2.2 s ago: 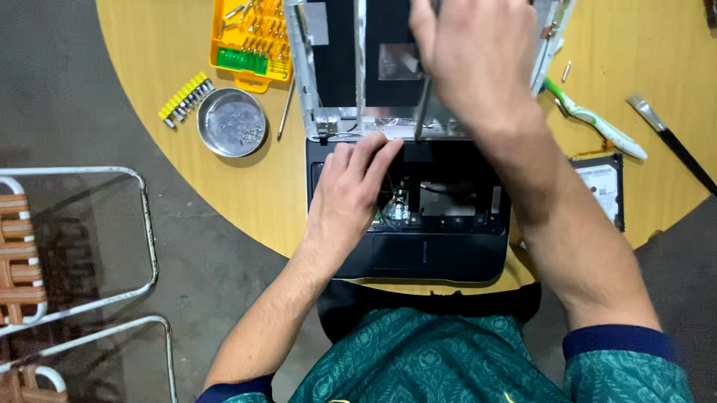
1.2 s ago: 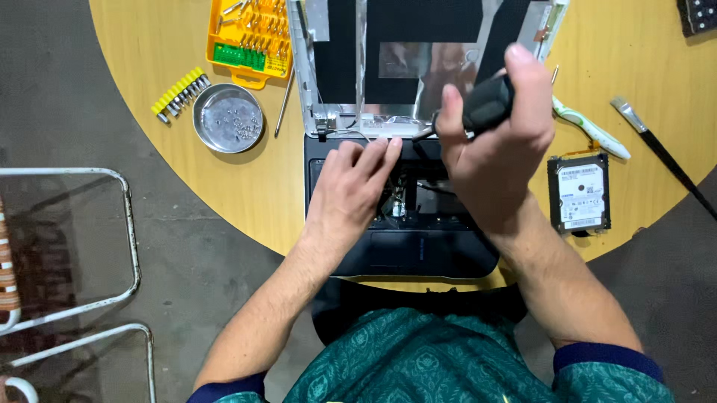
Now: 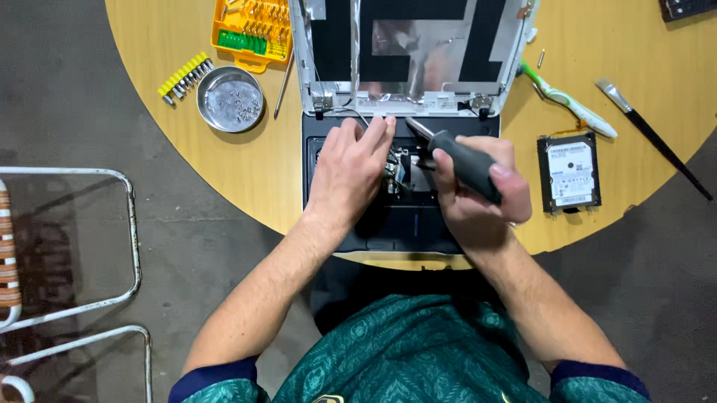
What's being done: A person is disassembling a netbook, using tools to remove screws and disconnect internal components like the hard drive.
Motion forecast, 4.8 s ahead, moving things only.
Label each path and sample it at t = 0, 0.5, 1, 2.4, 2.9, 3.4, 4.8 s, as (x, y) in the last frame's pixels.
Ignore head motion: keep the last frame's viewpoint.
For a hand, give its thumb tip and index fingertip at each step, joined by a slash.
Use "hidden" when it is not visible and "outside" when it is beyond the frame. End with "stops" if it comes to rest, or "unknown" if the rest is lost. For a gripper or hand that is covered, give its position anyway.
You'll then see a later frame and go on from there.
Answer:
screwdriver with dark green handle: (457, 157) (628, 135) (675, 31) (598, 44) stops
opened netbook: (401, 127) (401, 127) (401, 127) (416, 81) (417, 84) (428, 100) (411, 104)
left hand: (373, 144)/(389, 121) (353, 152)/(386, 115) (399, 93)/(410, 66) (338, 69)/(312, 19) (334, 69)/(313, 19) (366, 53)/(331, 5) (331, 64)/(301, 31)
right hand: (439, 155)/(498, 167) (643, 111)/outside outside (501, 68)/(515, 56) (504, 63)/(517, 60) (493, 42)/(484, 51) (464, 71)/(482, 51)

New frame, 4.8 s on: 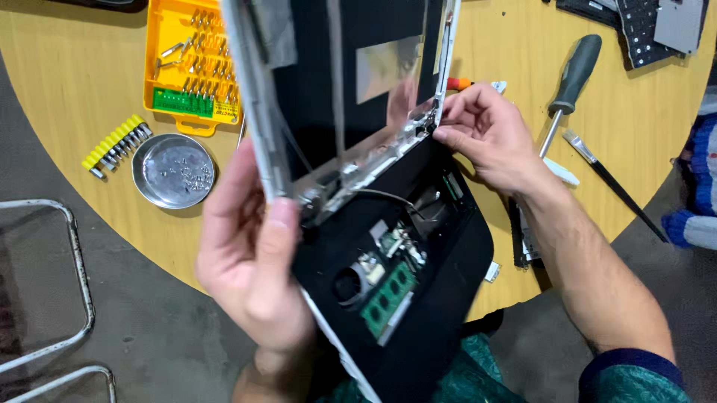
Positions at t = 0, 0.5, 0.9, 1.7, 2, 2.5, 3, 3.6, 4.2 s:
opened netbook: (381, 193) (355, 236) (370, 246) (406, 207) (402, 172) (373, 147) (383, 153) (389, 153) (389, 153)
display cable with blue-tabbed connector: (417, 218) (417, 218) (417, 218) (417, 218) (417, 218) (417, 218) (408, 208) (384, 182) (359, 121)
left hand: (285, 205)/(245, 148) (170, 258)/(129, 206) (189, 268)/(149, 212) (242, 186)/(247, 156) (291, 208)/(305, 192) (263, 192)/(276, 188) (284, 194)/(273, 175) (369, 153)/(360, 157) (345, 112)/(343, 102)
right hand: (435, 135)/(454, 118) (465, 169)/(451, 143) (485, 181)/(468, 154) (546, 194)/(522, 198) (522, 149)/(492, 150) (468, 158)/(479, 122) (384, 201)/(402, 186) (419, 165)/(426, 160) (379, 211)/(392, 210)

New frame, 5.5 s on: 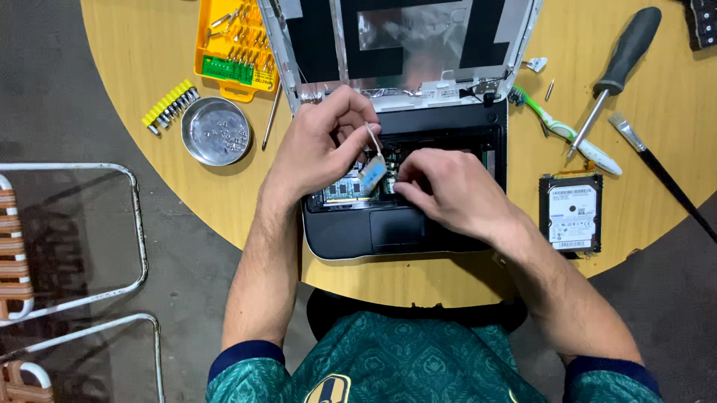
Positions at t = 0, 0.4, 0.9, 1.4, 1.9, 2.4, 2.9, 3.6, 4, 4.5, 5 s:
display cable with blue-tabbed connector: (373, 171) (375, 176) (389, 176) (392, 176) (412, 158) (398, 169) (392, 169) (393, 154) (409, 139) (423, 128) (438, 99)
left hand: (374, 130)/(377, 122) (374, 139)/(378, 127) (383, 168)/(395, 137) (381, 163)/(396, 137) (376, 154)/(391, 130) (377, 124)/(394, 126) (381, 125)/(394, 129) (377, 161)/(396, 140) (390, 152)/(399, 149) (385, 139)/(393, 140) (355, 117)/(361, 119)
right hand: (402, 182)/(401, 179) (404, 167)/(407, 163) (402, 171)/(403, 167) (404, 181)/(405, 182) (414, 163)/(414, 154) (399, 176)/(406, 176) (397, 177)/(403, 184) (407, 154)/(411, 156) (413, 159)/(422, 137) (426, 155)/(429, 136) (440, 173)/(447, 172)

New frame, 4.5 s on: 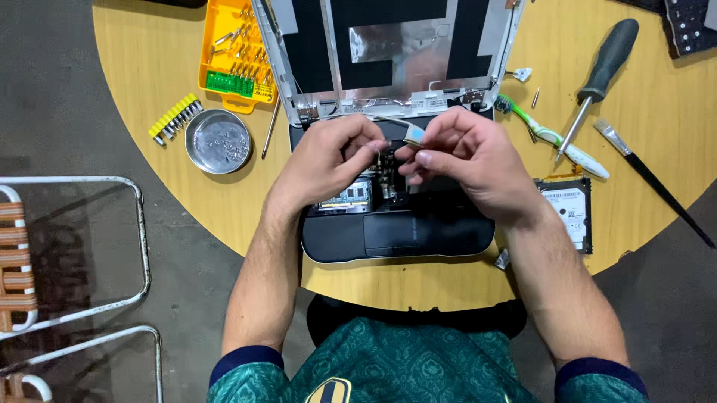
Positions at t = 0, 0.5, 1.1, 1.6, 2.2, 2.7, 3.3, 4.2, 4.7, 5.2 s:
hard drive in caddy: (566, 215) (566, 215) (566, 215) (566, 215) (566, 215) (566, 215) (555, 224) (558, 227) (546, 242) (532, 206)
display cable with blue-tabbed connector: (414, 134) (431, 107) stops
left hand: (378, 145)/(386, 145) (350, 125)/(355, 126) (350, 118)/(353, 117) (342, 121)/(341, 121) (345, 120)/(344, 117) (337, 123)/(337, 120) (350, 129)/(352, 125) (387, 172)/(414, 142) (414, 163)/(426, 139) (409, 164)/(415, 139)
right hand: (417, 158)/(420, 140) (433, 177)/(438, 176) (459, 165)/(442, 157) (468, 177)/(465, 171) (458, 189)/(452, 171) (508, 243)/(507, 189) (551, 267)/(555, 176) (603, 230)/(558, 198) (558, 261)/(568, 201) (594, 225)/(503, 165)

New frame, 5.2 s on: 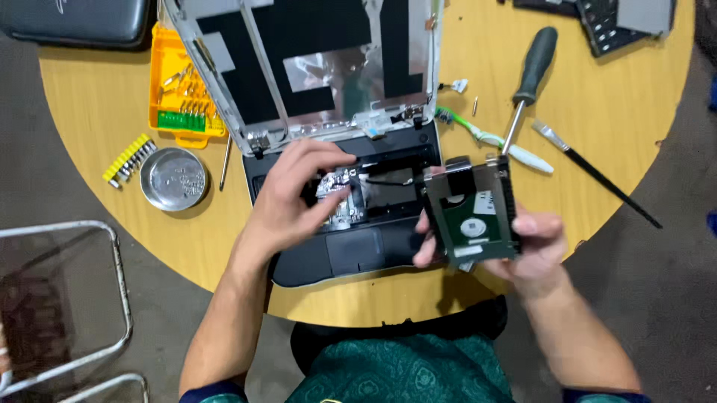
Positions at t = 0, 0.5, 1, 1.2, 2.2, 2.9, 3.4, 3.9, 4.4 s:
hard drive in caddy: (470, 213) (424, 203) (452, 205) (441, 223) (405, 236) (422, 235) (439, 186) (431, 185) (404, 186)
left hand: (351, 186)/(352, 161) (394, 188)/(396, 163) (393, 203)/(399, 214) (390, 201)/(391, 211) (408, 266)/(420, 265) (393, 235)/(376, 183) (353, 192)/(346, 186) (309, 192)/(311, 187) (329, 198)/(324, 189)
right hand: (515, 229)/(434, 179) (442, 211)/(430, 170) (467, 229)/(456, 229) (447, 257)/(442, 261) (443, 283)/(431, 273) (472, 214)/(471, 211) (479, 186)/(496, 157) (443, 224)/(442, 167) (418, 220)/(419, 175)

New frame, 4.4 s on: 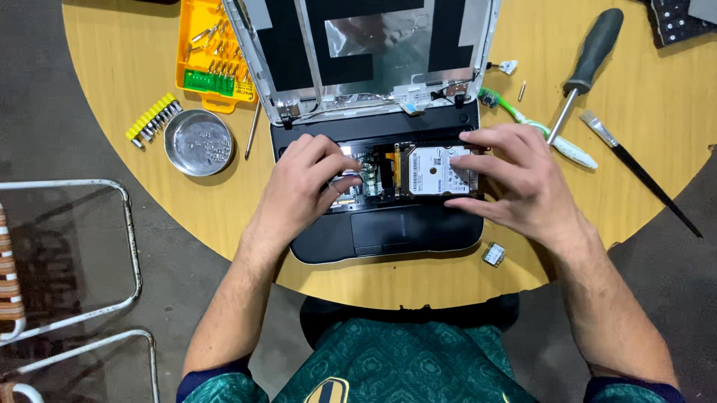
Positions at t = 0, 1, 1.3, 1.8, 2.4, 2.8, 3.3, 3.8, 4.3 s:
hard drive in caddy: (438, 170) (423, 170) stops
left hand: (359, 176)/(355, 167) (343, 168)/(349, 165) stops
right hand: (448, 207)/(457, 159) (434, 203)/(423, 166) (435, 205)/(424, 167) (432, 198)/(420, 166) (432, 197)/(420, 166) (432, 198)/(416, 164) (450, 204)/(441, 150) (455, 195)/(460, 158) (451, 196)/(451, 161)

